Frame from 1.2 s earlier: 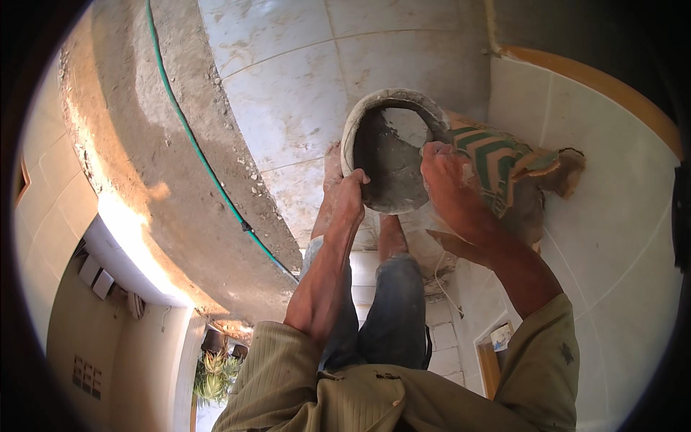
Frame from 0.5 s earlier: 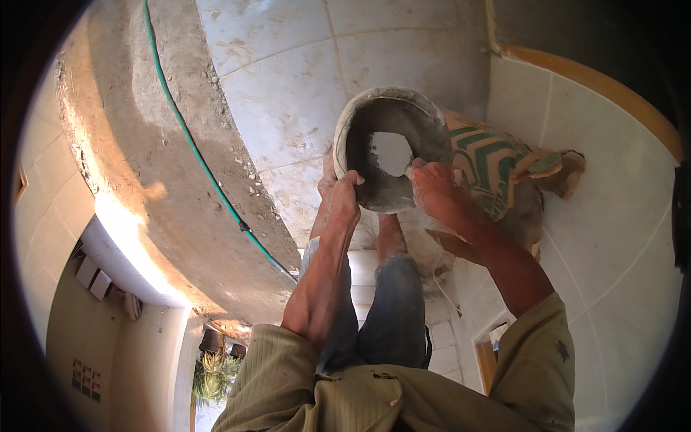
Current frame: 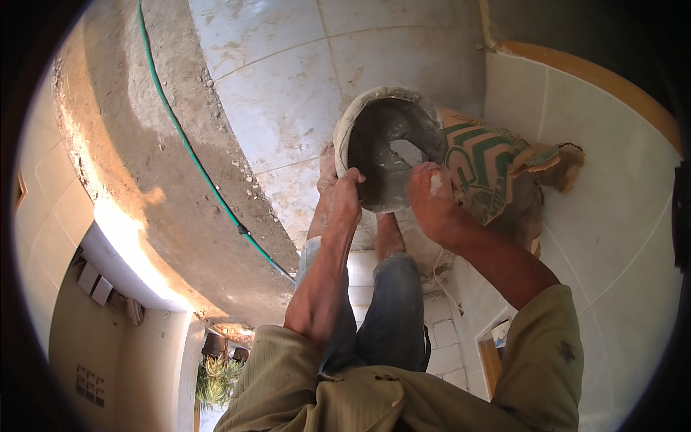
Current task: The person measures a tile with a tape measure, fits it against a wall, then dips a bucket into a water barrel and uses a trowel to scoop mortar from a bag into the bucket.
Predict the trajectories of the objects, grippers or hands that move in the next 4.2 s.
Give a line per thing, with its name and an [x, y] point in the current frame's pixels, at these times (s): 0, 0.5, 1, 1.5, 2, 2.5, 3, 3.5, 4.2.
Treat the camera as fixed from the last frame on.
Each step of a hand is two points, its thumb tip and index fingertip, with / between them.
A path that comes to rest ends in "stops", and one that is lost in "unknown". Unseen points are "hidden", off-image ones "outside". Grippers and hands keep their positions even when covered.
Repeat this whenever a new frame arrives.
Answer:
mortar-stained bucket: [390, 149] [383, 148] [391, 154] [393, 152] [395, 151] [401, 153] [405, 158] [413, 162] [419, 165]
metal trowel: [409, 153] [408, 120] [393, 170] [415, 125] [399, 172] [433, 165] [440, 179] [446, 202] [509, 204]
left hand: [353, 177]/[354, 164] [352, 177]/[351, 165] [356, 182]/[356, 168] [361, 173]/[357, 152] [358, 175]/[354, 149] [353, 176]/[355, 162] [355, 177]/[356, 161] [365, 186]/[364, 169] [383, 183]/[385, 163]
right hand: [433, 185]/[432, 166] [433, 162]/[432, 145] [417, 213]/[417, 194] [439, 160]/[440, 135] [417, 212]/[418, 203] [460, 227]/[468, 205] [461, 238]/[469, 216] [461, 258]/[471, 236] [491, 243]/[500, 238]

